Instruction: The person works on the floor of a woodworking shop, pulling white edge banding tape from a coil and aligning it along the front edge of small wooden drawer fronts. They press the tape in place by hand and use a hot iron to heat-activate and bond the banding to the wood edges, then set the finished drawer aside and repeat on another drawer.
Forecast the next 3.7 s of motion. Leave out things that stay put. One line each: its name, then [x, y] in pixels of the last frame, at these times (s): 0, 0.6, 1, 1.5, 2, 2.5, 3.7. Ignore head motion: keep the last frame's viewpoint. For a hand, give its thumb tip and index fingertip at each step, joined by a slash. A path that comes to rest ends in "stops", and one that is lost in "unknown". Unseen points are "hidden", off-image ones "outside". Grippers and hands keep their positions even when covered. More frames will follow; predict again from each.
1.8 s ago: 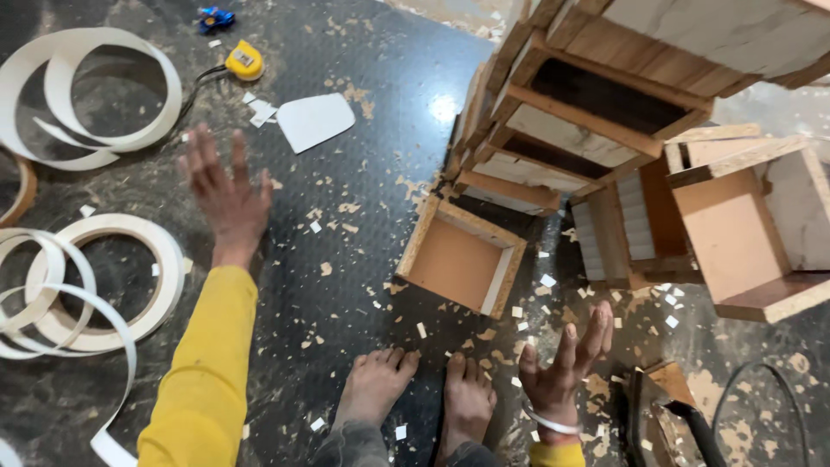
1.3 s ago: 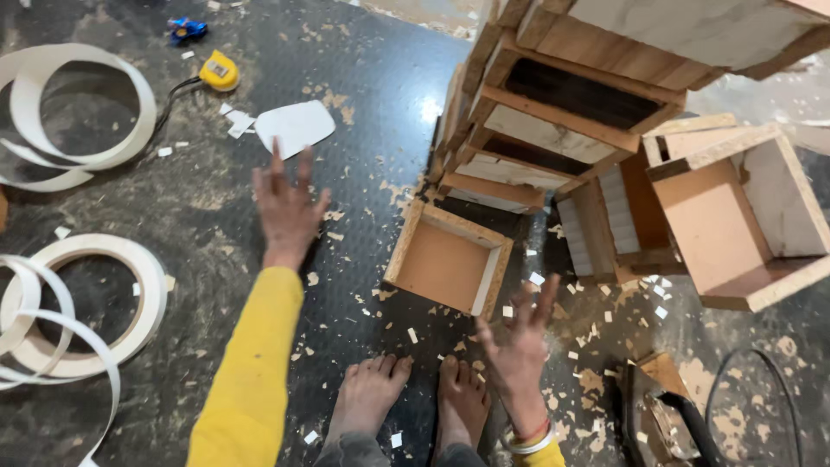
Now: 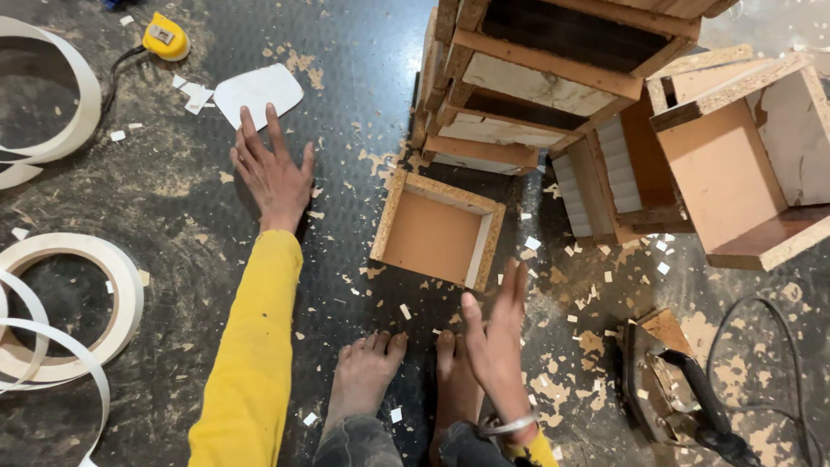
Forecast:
small wooden drawer: [437, 230] [426, 228] [395, 242] [395, 242] [413, 243] stops
left hand: [311, 144]/[267, 105] [373, 212]/[361, 169] [337, 285]/[301, 271] [309, 242]/[304, 219] [365, 213]/[363, 186] [296, 201]/[286, 223] [232, 165]/[227, 183]
right hand: [468, 297]/[517, 265] [475, 248]/[486, 224] [460, 246]/[478, 212] [521, 288]/[512, 268] [474, 246]/[484, 218] [538, 248]/[516, 253] [430, 343]/[429, 321]

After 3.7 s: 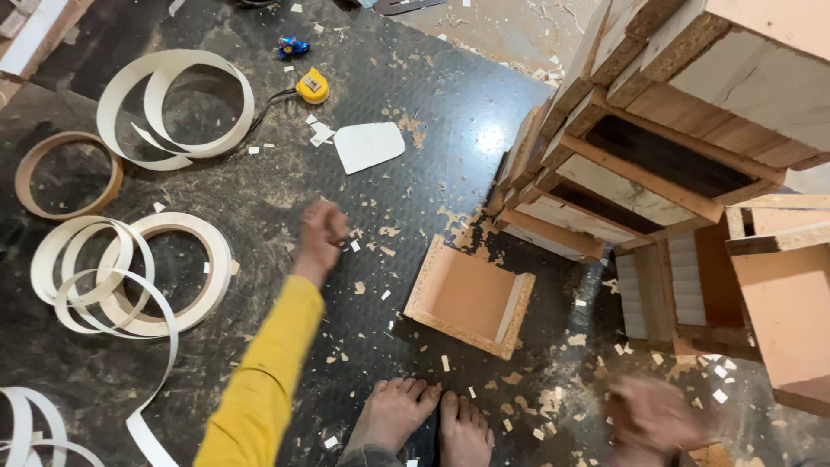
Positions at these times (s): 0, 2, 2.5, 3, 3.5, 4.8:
left hand: [333, 198]/[325, 211] [331, 279]/[322, 261] [450, 240]/[435, 183] [439, 246]/[419, 206] [412, 237]/[388, 207] [421, 244]/[408, 218]
right hand: [457, 410]/[461, 386] [566, 296]/[581, 278] [504, 248]/[538, 208] [444, 269]/[464, 224] [465, 250]/[452, 211] [542, 265]/[507, 253]

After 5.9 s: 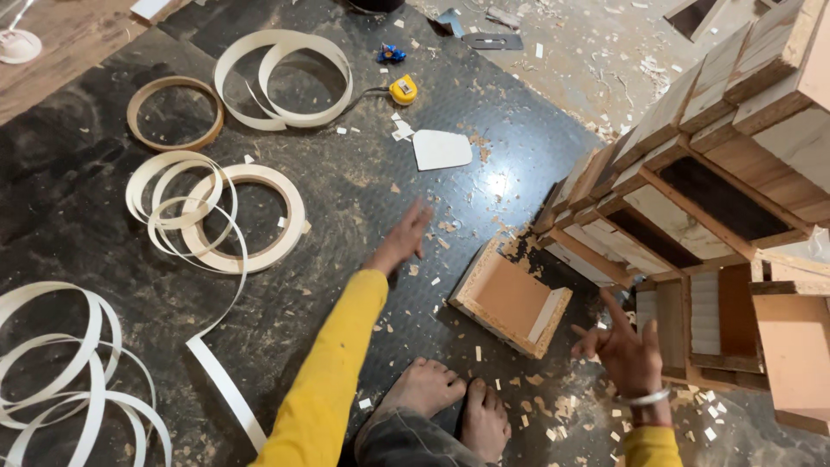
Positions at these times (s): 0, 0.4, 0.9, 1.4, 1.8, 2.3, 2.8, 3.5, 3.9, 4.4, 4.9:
short white edge banding strip: [228, 392] [228, 392] [228, 392] [250, 436] [399, 323] [498, 313] [454, 341] [468, 391] [505, 329] [498, 328] [491, 333]
loose white edge banding coil: [179, 204] [179, 204] [179, 204] [160, 215] [219, 216] [265, 218] [233, 230] [227, 236] stops
left hand: [433, 208]/[420, 192] [415, 203]/[401, 190] [358, 262]/[355, 250] [229, 341]/[225, 335] [342, 240]/[335, 232] [438, 288]/[447, 289] [337, 305]/[337, 309] [315, 303]/[319, 316] [483, 353]/[497, 336] [482, 350]/[494, 331] [471, 357]/[490, 341]
right hand: [656, 316]/[594, 283] [638, 321]/[571, 287] [533, 381]/[529, 353] [504, 445]/[512, 431] [499, 394]/[507, 376] [445, 346]/[445, 324] [474, 397]/[488, 359] [478, 435]/[482, 408] [503, 371]/[516, 345] [513, 379]/[529, 364] [514, 381]/[522, 368]

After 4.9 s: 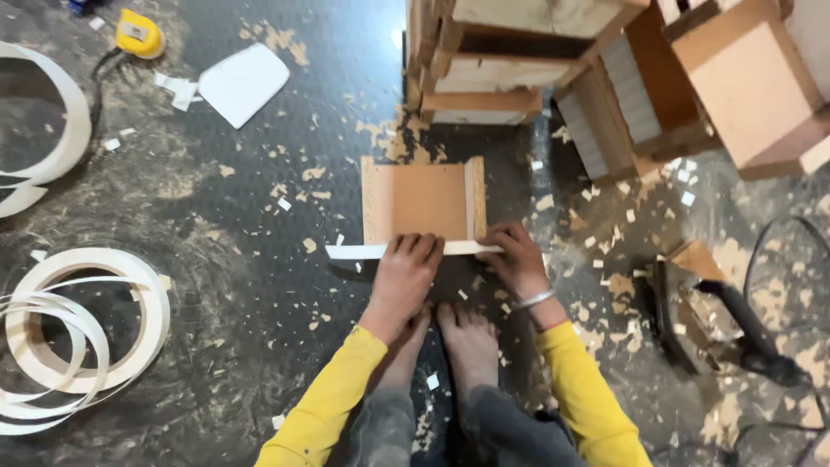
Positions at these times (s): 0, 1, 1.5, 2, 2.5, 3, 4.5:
left hand: [425, 267]/[434, 239] [436, 239]/[438, 235] [446, 242]/[450, 239] [443, 232]/[445, 227] [455, 243]/[454, 236] [455, 257]/[456, 245] [299, 182]/[282, 146]
right hand: [481, 256]/[481, 241] [482, 251]/[481, 229] [489, 242]/[488, 224] [491, 240]/[492, 224] [491, 244]/[493, 232] [487, 249]/[492, 235] [483, 203]/[491, 144]

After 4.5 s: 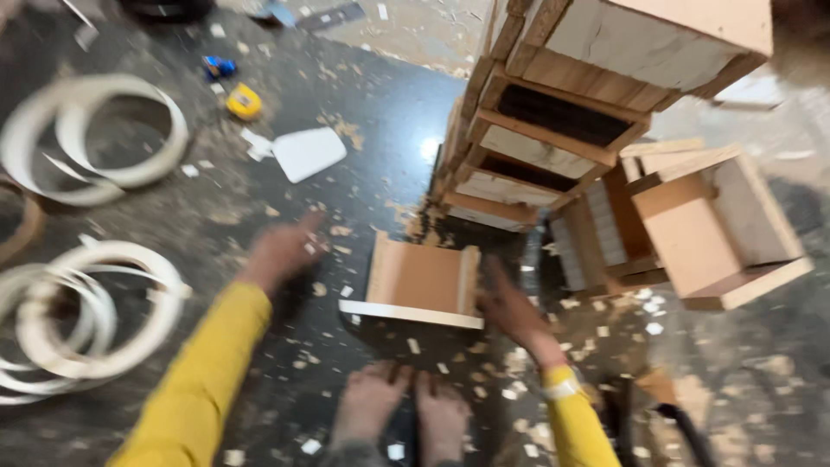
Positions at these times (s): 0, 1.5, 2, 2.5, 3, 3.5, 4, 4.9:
small wooden drawer: [423, 280] [423, 280] [423, 280] [423, 280] [423, 280] [423, 280] [427, 298] [419, 303]
short white edge banding strip: [411, 314] [411, 314] [411, 314] [411, 314] [401, 294] [405, 300] [403, 325] [397, 333]
left hand: [322, 243]/[317, 211] [337, 176]/[336, 166] [381, 152]/[397, 145] [360, 109]/[379, 122] [414, 332]/[418, 304] [420, 311]/[424, 295] [430, 345]/[430, 330] [399, 368]/[418, 348]
right hand: [476, 297]/[491, 250] [498, 247]/[489, 253] [541, 188]/[496, 202] [599, 176]/[536, 175] [423, 327]/[428, 297] [433, 328]/[429, 308] [455, 356]/[455, 335] [454, 389]/[449, 365]

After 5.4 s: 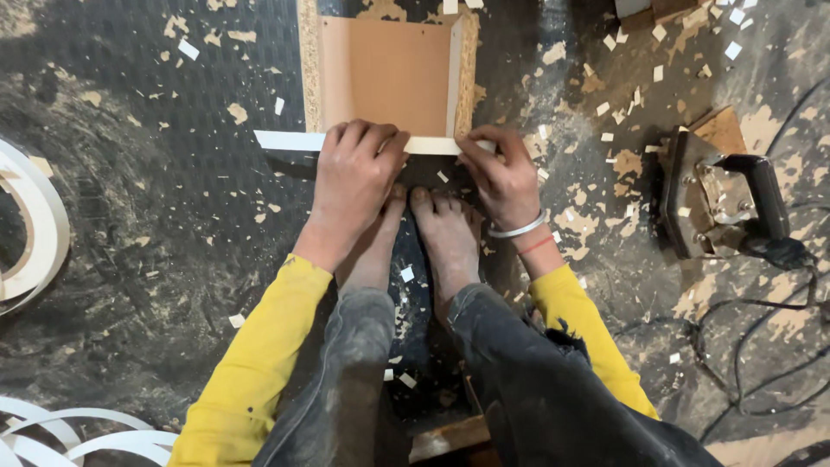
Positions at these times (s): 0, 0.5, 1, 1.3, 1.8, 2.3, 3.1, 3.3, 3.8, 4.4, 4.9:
black-handled electric iron: [721, 198] [721, 198] [721, 198] [721, 198] [721, 198] [711, 196] [610, 197] [555, 186] [511, 164] [471, 160] [440, 156]
left hand: [401, 163]/[403, 136] [426, 162]/[425, 143] [417, 162]/[417, 141] [411, 163]/[411, 141] [419, 167]/[426, 143] [417, 165]/[426, 143] [424, 159]/[427, 147] [429, 158]/[427, 142] [406, 159]/[402, 137] [370, 156]/[367, 136] [347, 161]/[340, 144]
right hand: [465, 162]/[462, 141] [467, 159]/[466, 135] [471, 160]/[473, 139] [470, 156]/[471, 141] [470, 155]/[472, 141] [711, 163]/[769, 136] [610, 192]/[632, 165] [549, 177]/[568, 155] [498, 160]/[528, 134] [466, 160]/[492, 133] [431, 146]/[465, 124]

